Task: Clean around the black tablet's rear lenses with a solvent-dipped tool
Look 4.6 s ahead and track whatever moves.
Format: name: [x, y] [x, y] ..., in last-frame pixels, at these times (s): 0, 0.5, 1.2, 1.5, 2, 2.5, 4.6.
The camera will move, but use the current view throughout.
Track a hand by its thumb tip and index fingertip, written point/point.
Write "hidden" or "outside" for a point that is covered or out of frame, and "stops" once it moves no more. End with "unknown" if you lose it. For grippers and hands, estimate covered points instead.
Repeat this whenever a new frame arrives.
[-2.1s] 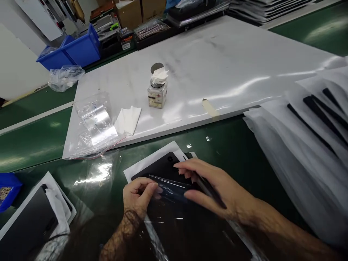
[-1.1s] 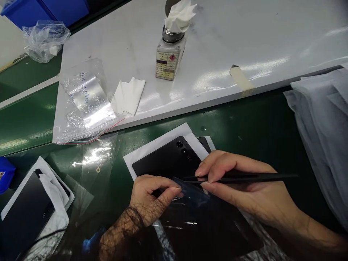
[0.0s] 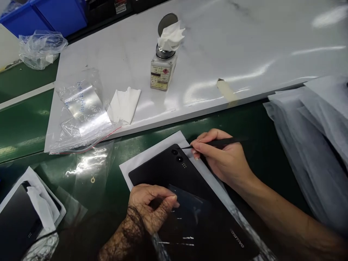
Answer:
black tweezers: [212, 144] [213, 144] [214, 145] [215, 145] [226, 170] [222, 175] [207, 172]
left hand: [177, 197]/[179, 204] [174, 195]/[181, 209] [176, 196]/[180, 207] [174, 196]/[180, 206] [175, 193]/[176, 197] [174, 194]/[175, 199] unknown
right hand: [188, 146]/[204, 148] [181, 147]/[198, 149] [177, 148]/[196, 150] [176, 145]/[196, 150] [193, 179]/[207, 182] [186, 187]/[204, 188] [194, 155]/[175, 157]

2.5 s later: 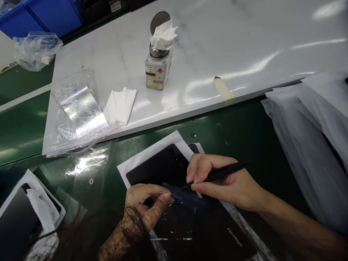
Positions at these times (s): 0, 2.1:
black tweezers: [216, 175] [204, 171]
right hand: [181, 188]/[200, 188] [192, 154]/[172, 157]

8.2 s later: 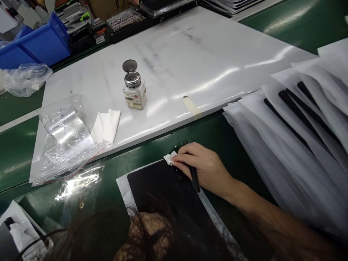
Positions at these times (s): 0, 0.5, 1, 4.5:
black tweezers: [194, 175] [183, 122] [143, 82] [213, 174]
clear plastic film sheet: hidden hidden [174, 218] [173, 227]
crumpled white wipe: [170, 157] [152, 109] [124, 77] [128, 76]
right hand: [174, 154]/[172, 161] [156, 103]/[154, 107] [124, 63]/[126, 73] [182, 182]/[195, 185]

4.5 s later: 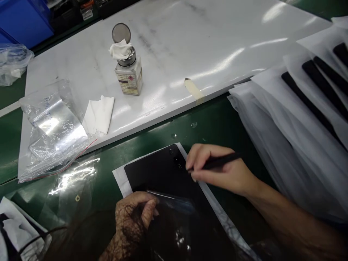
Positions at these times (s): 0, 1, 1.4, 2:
black tweezers: [216, 162] [225, 190] [224, 155] [214, 156]
left hand: [160, 194]/[160, 206] [155, 193]/[155, 198] [157, 189]/[154, 197] [157, 193]/[158, 201]
right hand: [182, 171]/[196, 174] [188, 201]/[204, 212] [190, 158]/[202, 163] [187, 154]/[196, 161]

